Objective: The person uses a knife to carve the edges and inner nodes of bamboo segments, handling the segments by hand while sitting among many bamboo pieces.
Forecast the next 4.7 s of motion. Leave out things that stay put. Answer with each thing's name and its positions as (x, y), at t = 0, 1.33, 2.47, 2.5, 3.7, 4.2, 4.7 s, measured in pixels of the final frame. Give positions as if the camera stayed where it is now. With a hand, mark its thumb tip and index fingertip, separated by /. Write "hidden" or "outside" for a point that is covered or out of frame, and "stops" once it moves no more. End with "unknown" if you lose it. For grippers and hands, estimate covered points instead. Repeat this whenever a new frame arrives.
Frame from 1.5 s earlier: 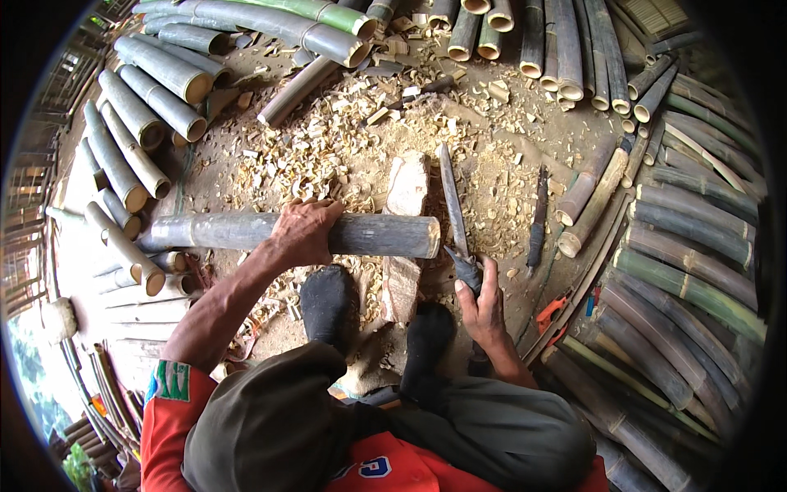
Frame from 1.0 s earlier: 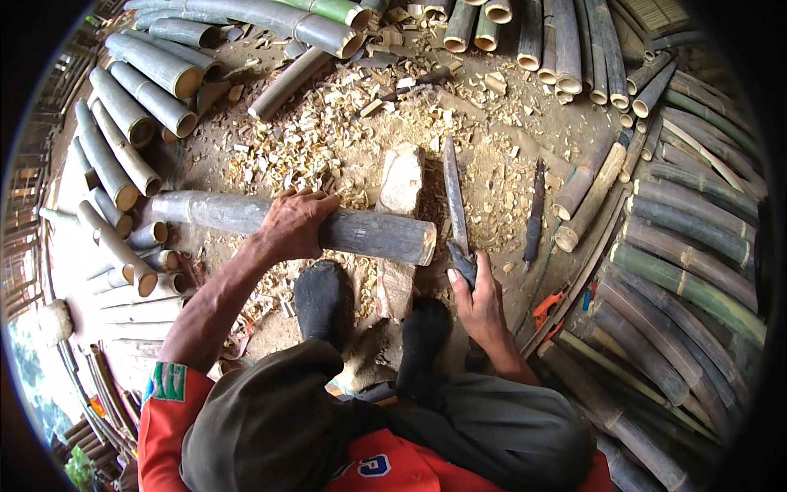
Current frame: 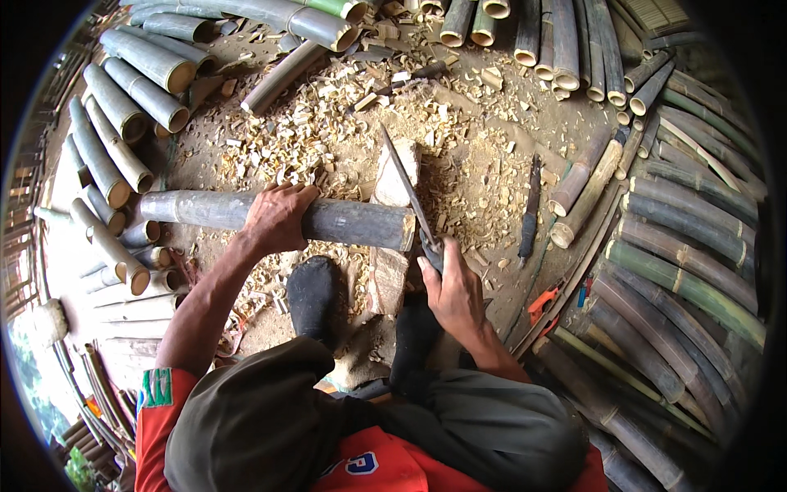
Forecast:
machete with dark handle: (416, 207) (410, 204) (421, 214) (419, 212) (414, 203) (407, 192) (421, 191)

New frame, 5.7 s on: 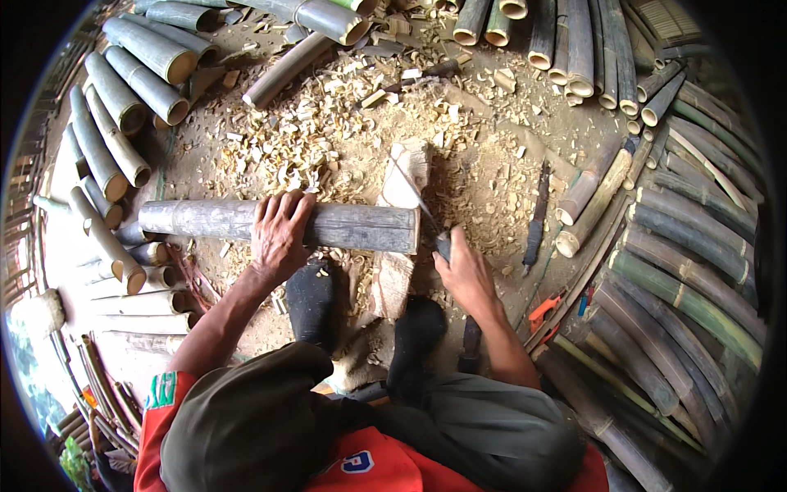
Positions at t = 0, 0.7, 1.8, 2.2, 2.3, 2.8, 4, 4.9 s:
machete with dark handle: (423, 207) (421, 197) (420, 195) (405, 188) (424, 189) (434, 207) (415, 185) (433, 190)
left hand: (304, 233)/(308, 193) (299, 236)/(304, 206) (302, 232)/(305, 203) (299, 230)/(302, 202) (301, 229)/(304, 201) (305, 225)/(306, 198) (301, 232)/(302, 203) (295, 247)/(302, 205)

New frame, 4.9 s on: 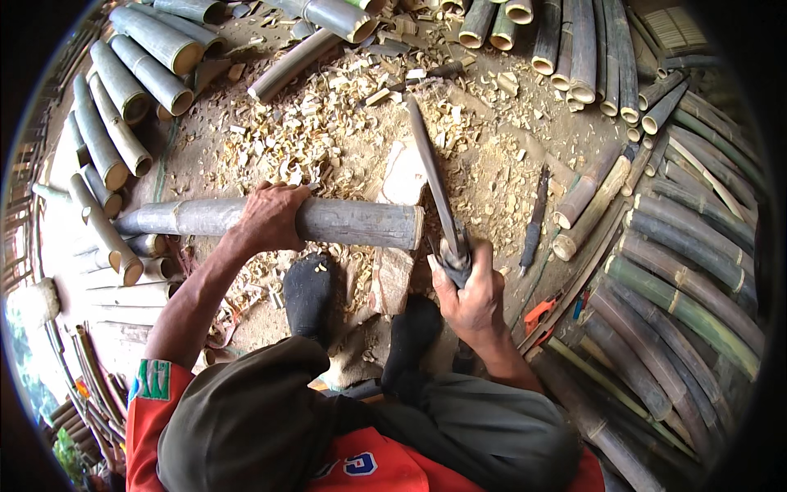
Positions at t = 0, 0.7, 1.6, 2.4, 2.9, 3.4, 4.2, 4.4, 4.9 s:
machete with dark handle: (438, 191) (426, 191) (426, 182) (428, 182) (438, 191) (439, 205) (446, 209) (427, 203) (436, 178)
left hand: (297, 241)/(306, 199) (300, 229)/(302, 199) (302, 226)/(303, 199) (298, 221)/(301, 192) (299, 221)/(298, 191) (303, 240)/(309, 199) (304, 224)/(307, 195) (302, 223)/(306, 196) (299, 238)/(306, 190)

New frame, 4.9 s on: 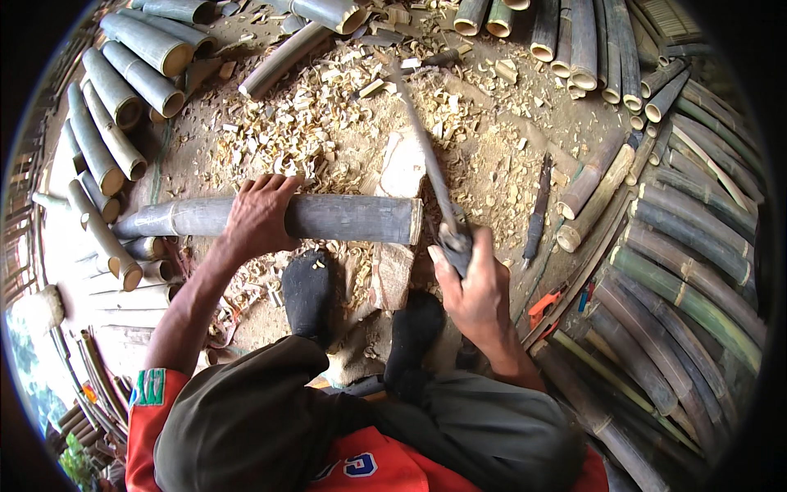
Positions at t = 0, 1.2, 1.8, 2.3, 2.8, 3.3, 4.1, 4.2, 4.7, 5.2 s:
speckled gray bamboo segment: (273, 216) (275, 218) (276, 219) (275, 218) (269, 219) (271, 214) (305, 92) (325, 84) (387, 212) (407, 220)
machete with dark handle: (433, 172) (424, 182) (431, 210) (430, 202) (429, 204) (518, 235) (519, 263) stops
pale wooden block: (397, 218) (397, 218) (397, 218) (397, 218) (397, 218) (397, 218) (399, 211) (412, 210) (406, 184) (405, 184)
left hand: (296, 237)/(302, 187) (297, 230)/(293, 200) (302, 226)/(294, 191) (303, 226)/(294, 192) (287, 224)/(289, 190) (237, 233)/(243, 195) (294, 103)/(329, 94) (301, 113)/(334, 84) (406, 270)/(380, 213) (387, 252)/(369, 201)
right hand: (438, 253)/(456, 235) (434, 257)/(452, 239) (439, 251)/(454, 245) (445, 257)/(461, 245) (439, 257)/(458, 247) (505, 275)/(525, 267) (384, 276)/(431, 230) (400, 277)/(443, 226) (464, 208)/(448, 157) (411, 259)/(437, 236)

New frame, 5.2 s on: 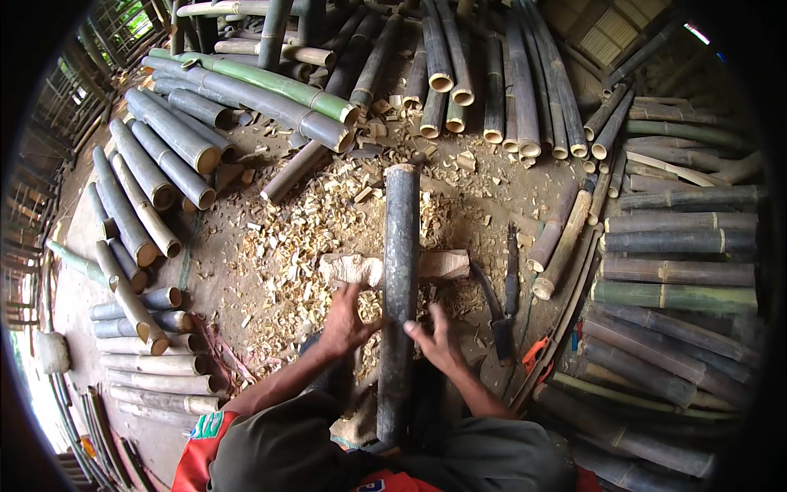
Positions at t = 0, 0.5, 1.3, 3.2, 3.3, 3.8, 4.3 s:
speckled gray bamboo segment: (398, 295) (397, 300) (387, 305) (398, 280) (397, 274) (394, 286) (394, 286)
pale wooden block: (393, 267) (390, 246) stops
slim knife with black wrapped handle: (512, 273) (512, 273) (512, 273) (512, 273) (512, 273) (513, 269) (414, 215)
left hand: (386, 322)/(367, 284) (359, 272)/(354, 227) (270, 415)/(279, 413) (414, 306)/(386, 306) (409, 307)/(388, 309) (275, 326)/(265, 303) (313, 324)/(308, 305)
right hand: (406, 326)/(426, 307) (381, 355)/(412, 334) (480, 377)/(492, 375) (480, 421)/(492, 423) (489, 389)/(502, 389) (509, 289)/(521, 280) (444, 218)/(447, 217)

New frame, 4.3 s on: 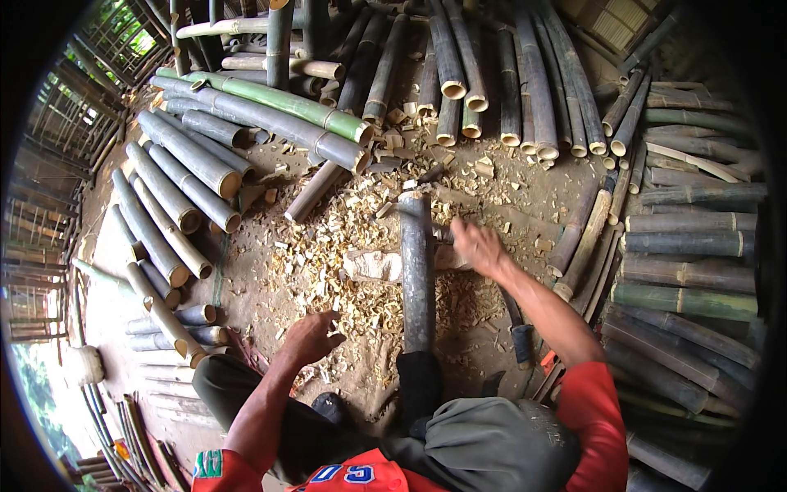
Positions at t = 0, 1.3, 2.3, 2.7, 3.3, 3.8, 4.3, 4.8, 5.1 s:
slim knife with black wrapped handle: (433, 230) (442, 225) (474, 275) (483, 284) (476, 281) (470, 279) (467, 289) (474, 269) (500, 265)
smooth gray bamboo segment with middle node: (193, 188) (193, 188) (193, 188) (191, 172) (295, 268) (347, 228) (317, 257) (532, 303) (542, 336)
left hand: (341, 337)/(336, 318) (360, 346)/(354, 318) (243, 221)/(222, 206) (240, 201)/(243, 209) (284, 285)/(285, 232) (349, 275)/(355, 244) (335, 267)/(333, 263) (534, 333)/(531, 255) (577, 359)/(587, 312)
right hand: (462, 229)/(465, 228) (462, 219)/(465, 218) (479, 299)/(490, 280) (485, 296)/(502, 278) (450, 295)/(406, 272) (474, 300)/(489, 291) (466, 312)/(464, 311) (471, 332)/(464, 332) (495, 316)/(489, 314)

